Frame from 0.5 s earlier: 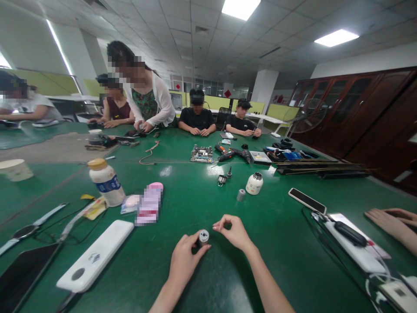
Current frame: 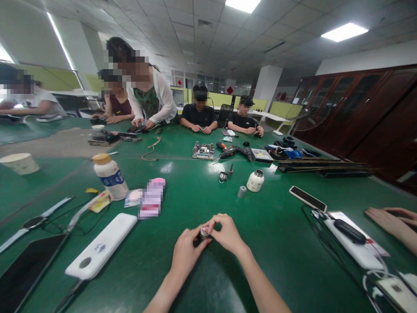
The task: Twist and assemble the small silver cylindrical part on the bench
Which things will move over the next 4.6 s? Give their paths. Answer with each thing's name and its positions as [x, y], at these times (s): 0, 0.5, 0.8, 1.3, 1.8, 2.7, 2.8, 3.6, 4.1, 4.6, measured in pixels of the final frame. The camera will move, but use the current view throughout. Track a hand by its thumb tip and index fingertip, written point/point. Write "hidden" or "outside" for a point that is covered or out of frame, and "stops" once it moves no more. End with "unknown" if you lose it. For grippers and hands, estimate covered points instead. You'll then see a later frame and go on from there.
right hand: [205, 229]/[208, 233] [207, 228]/[209, 234] [215, 225]/[220, 227] [209, 223]/[217, 227] [205, 229]/[208, 232] [217, 230]/[216, 233] [217, 231]/[216, 234] [207, 227]/[211, 231] [209, 228]/[213, 234] [223, 232]/[227, 232]

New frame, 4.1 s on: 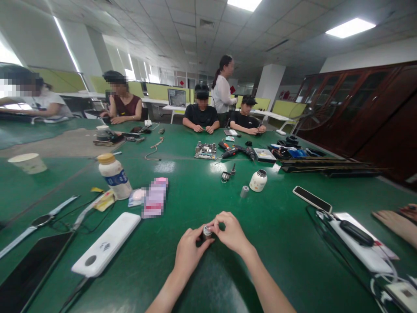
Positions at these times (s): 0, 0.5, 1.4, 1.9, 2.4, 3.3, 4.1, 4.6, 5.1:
right hand: [211, 228]/[215, 233] [225, 232]/[229, 232] [209, 229]/[212, 234] [209, 231]/[212, 236] [218, 225]/[223, 229] [207, 230]/[214, 234] [218, 227]/[229, 230] [212, 224]/[224, 229] [206, 231]/[214, 234]

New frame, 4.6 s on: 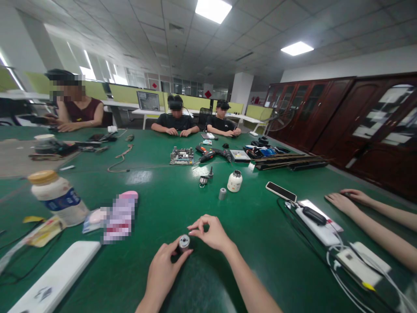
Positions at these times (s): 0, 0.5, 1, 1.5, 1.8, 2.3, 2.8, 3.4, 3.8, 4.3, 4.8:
left hand: [188, 250]/[184, 246] [188, 251]/[186, 242] [187, 253]/[187, 241] stops
right hand: [188, 234]/[201, 237] [182, 243]/[190, 246] [183, 243]/[191, 245] [192, 242]/[197, 244] [194, 236]/[201, 238] [184, 242]/[194, 244] [184, 241]/[192, 243] [188, 241]/[188, 248] [189, 234]/[199, 235] [200, 246]/[213, 236] [185, 243]/[195, 246]

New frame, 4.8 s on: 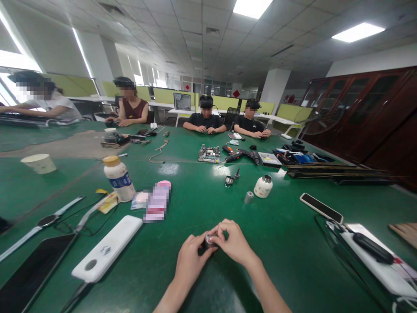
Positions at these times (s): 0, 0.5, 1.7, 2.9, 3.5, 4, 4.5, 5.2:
right hand: [211, 238]/[222, 244] [211, 238]/[221, 244] [213, 236]/[210, 241] [214, 231]/[220, 241] [225, 234]/[235, 235] [209, 235]/[222, 238] [208, 240]/[219, 240] [208, 236]/[211, 240]

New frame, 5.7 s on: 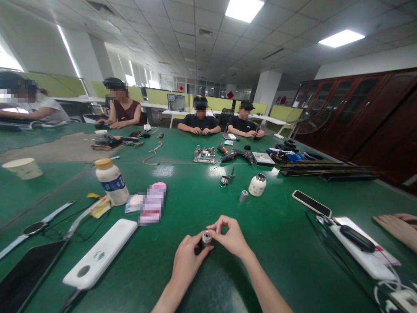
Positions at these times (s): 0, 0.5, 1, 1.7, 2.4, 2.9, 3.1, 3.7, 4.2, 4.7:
right hand: [207, 231]/[218, 234] [220, 242]/[231, 235] [211, 231]/[227, 234] [200, 238]/[214, 241] [205, 237]/[214, 239] [206, 237]/[211, 242] [209, 236]/[214, 239] [205, 232]/[210, 240] [215, 239]/[220, 237] [212, 229]/[218, 228]

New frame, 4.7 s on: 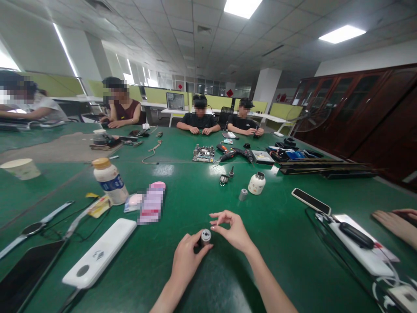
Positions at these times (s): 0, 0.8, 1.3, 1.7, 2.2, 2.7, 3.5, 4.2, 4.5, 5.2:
small silver cylindrical part: [205, 237] [204, 238] [205, 237] [206, 237] [206, 237] [204, 238] [206, 237] [206, 237] [205, 238] [203, 288]
left hand: [209, 245]/[207, 233] [206, 245]/[206, 239] [208, 245]/[207, 235] [209, 246]/[206, 233] [209, 246]/[207, 234] [207, 245]/[207, 234] [209, 246]/[208, 234] [209, 246]/[207, 233] [209, 245]/[207, 235] [214, 290]/[209, 278]
right hand: [211, 228]/[217, 227] [204, 233]/[203, 234] [209, 233]/[204, 221] [216, 233]/[212, 223] [208, 230]/[209, 219] [204, 235]/[201, 228] [210, 227]/[209, 219] [213, 228]/[214, 222] [204, 232]/[204, 228] [206, 281]/[204, 284]

